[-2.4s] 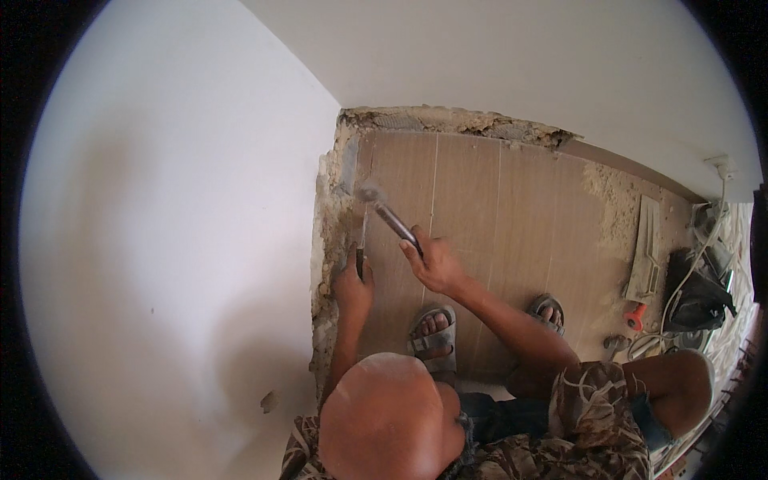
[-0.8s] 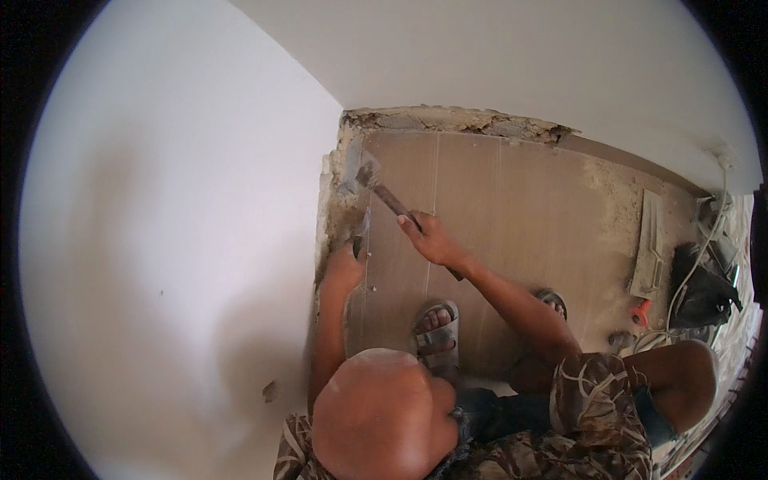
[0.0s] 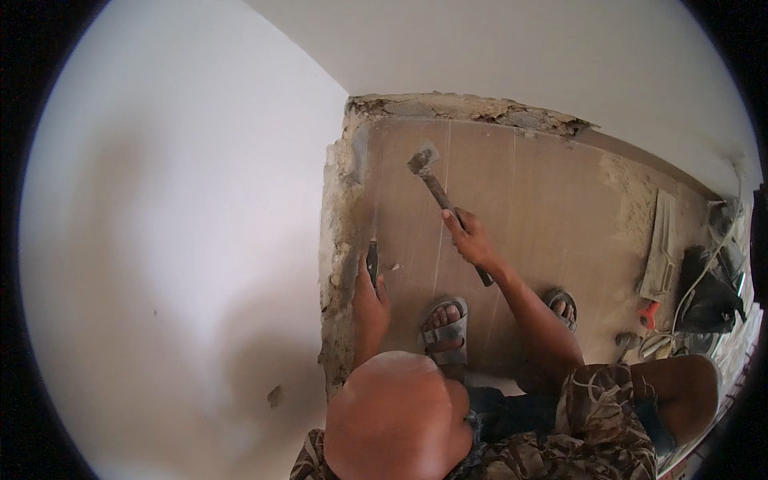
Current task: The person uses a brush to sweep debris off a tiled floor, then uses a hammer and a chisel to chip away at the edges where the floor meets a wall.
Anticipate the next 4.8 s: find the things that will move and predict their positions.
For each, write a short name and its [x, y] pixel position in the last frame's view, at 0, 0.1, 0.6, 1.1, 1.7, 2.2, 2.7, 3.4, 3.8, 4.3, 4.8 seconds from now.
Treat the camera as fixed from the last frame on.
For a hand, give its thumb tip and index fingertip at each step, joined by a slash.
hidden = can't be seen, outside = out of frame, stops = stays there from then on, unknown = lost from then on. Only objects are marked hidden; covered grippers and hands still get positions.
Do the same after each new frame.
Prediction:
hammer with dark handle: [446, 206] [449, 208] [442, 214] [418, 217] [404, 213] [406, 214] [398, 215] [403, 234] [407, 226] [471, 196] [474, 200]
putty knife with green-black handle: [373, 247] [373, 246] [368, 277] [366, 245] [368, 247] [368, 244] [364, 245] [369, 244] [367, 245] [367, 230] [367, 229]
left hand: [381, 274]/[364, 256] [380, 271]/[362, 255] [374, 283]/[359, 273] [372, 254]/[363, 246] [373, 255]/[363, 247] [375, 254]/[368, 252] [371, 255]/[364, 254] [373, 255]/[364, 252] [371, 256]/[360, 257] [366, 240]/[350, 231] [368, 239]/[356, 231]
right hand: [445, 211]/[451, 230] [448, 212]/[454, 231] [442, 223]/[451, 238] [427, 233]/[439, 240] [411, 231]/[422, 226] [409, 236]/[421, 235] [410, 238]/[420, 235] [408, 241]/[424, 238] [412, 235]/[429, 240] [465, 197]/[472, 219] [469, 201]/[477, 220]

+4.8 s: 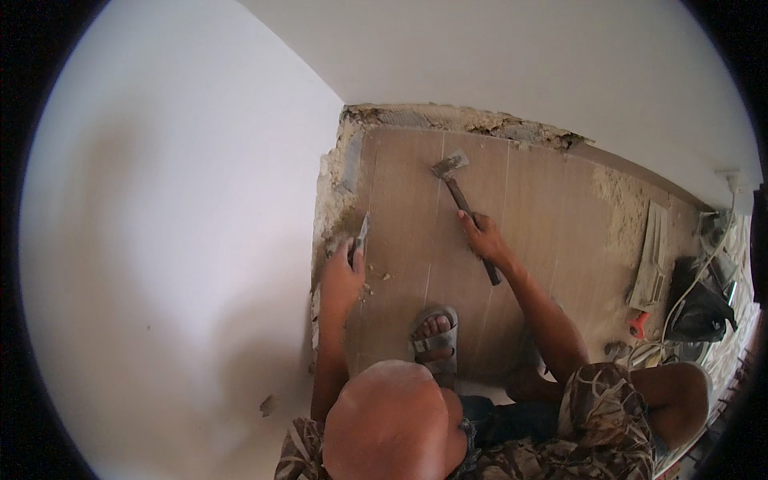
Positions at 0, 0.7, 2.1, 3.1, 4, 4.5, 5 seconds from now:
hammer with dark handle: [467, 211] [466, 213] [485, 197] [487, 200] [486, 202] stops
putty knife with green-black handle: [359, 239] [355, 232] [488, 286] [489, 283] [504, 276] [493, 273] [496, 305]
left hand: [360, 249]/[348, 240] [349, 258]/[339, 246] [394, 241]/[375, 223] [479, 309]/[472, 286] [514, 303]/[499, 294] [504, 296]/[487, 290] [482, 325]/[465, 322]
right hand: [461, 212]/[468, 231] [456, 218]/[465, 232] [496, 212]/[510, 204] [495, 213]/[512, 205] [498, 219]/[510, 204] [636, 236]/[645, 223] [515, 294]/[521, 287]

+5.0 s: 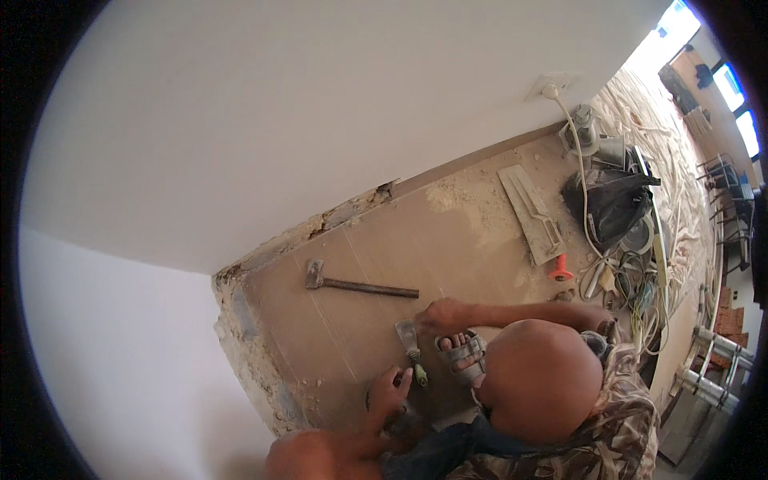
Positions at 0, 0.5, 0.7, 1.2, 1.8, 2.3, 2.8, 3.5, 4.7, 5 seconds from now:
left hand: [414, 372]/[403, 378] [406, 382]/[400, 385] [406, 382]/[400, 385] [404, 374]/[399, 375] [395, 343]/[387, 325] [437, 364]/[437, 356] [343, 360]/[334, 351] [317, 413]/[297, 414] [315, 421]/[310, 419] [370, 372]/[370, 370]
right hand: [426, 333]/[429, 323] [419, 351]/[421, 343] [420, 349]/[422, 342] [428, 332]/[432, 327] [433, 329]/[434, 326] [435, 323]/[432, 318] [435, 318]/[437, 315] [431, 318]/[433, 313] [431, 317]/[436, 311] [428, 323]/[425, 315]

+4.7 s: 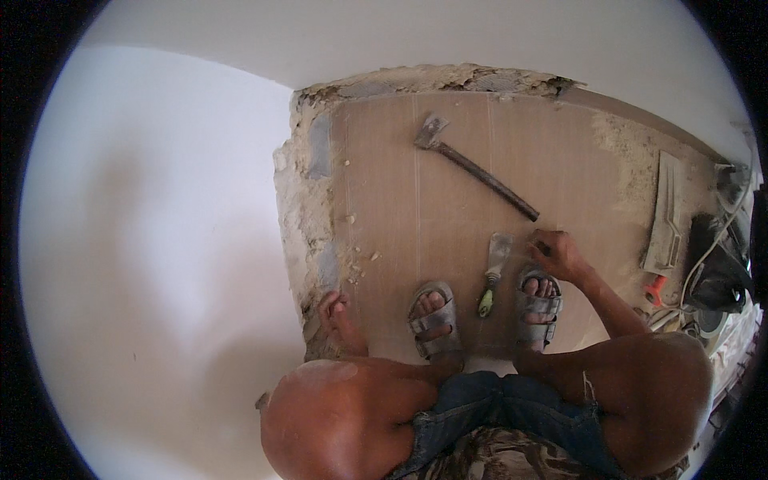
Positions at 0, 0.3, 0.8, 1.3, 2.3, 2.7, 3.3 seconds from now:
left hand: [348, 300]/[343, 294] [438, 272]/[437, 269] [479, 295]/[469, 284] [439, 236]/[428, 219] [378, 175]/[356, 163] [423, 208]/[424, 205] [370, 216]/[360, 205]
right hand: [532, 248]/[538, 245] [522, 251]/[523, 240] [567, 319]/[573, 313] [579, 267]/[582, 267] [546, 260]/[547, 257] [551, 255]/[554, 250] [594, 339]/[597, 336]

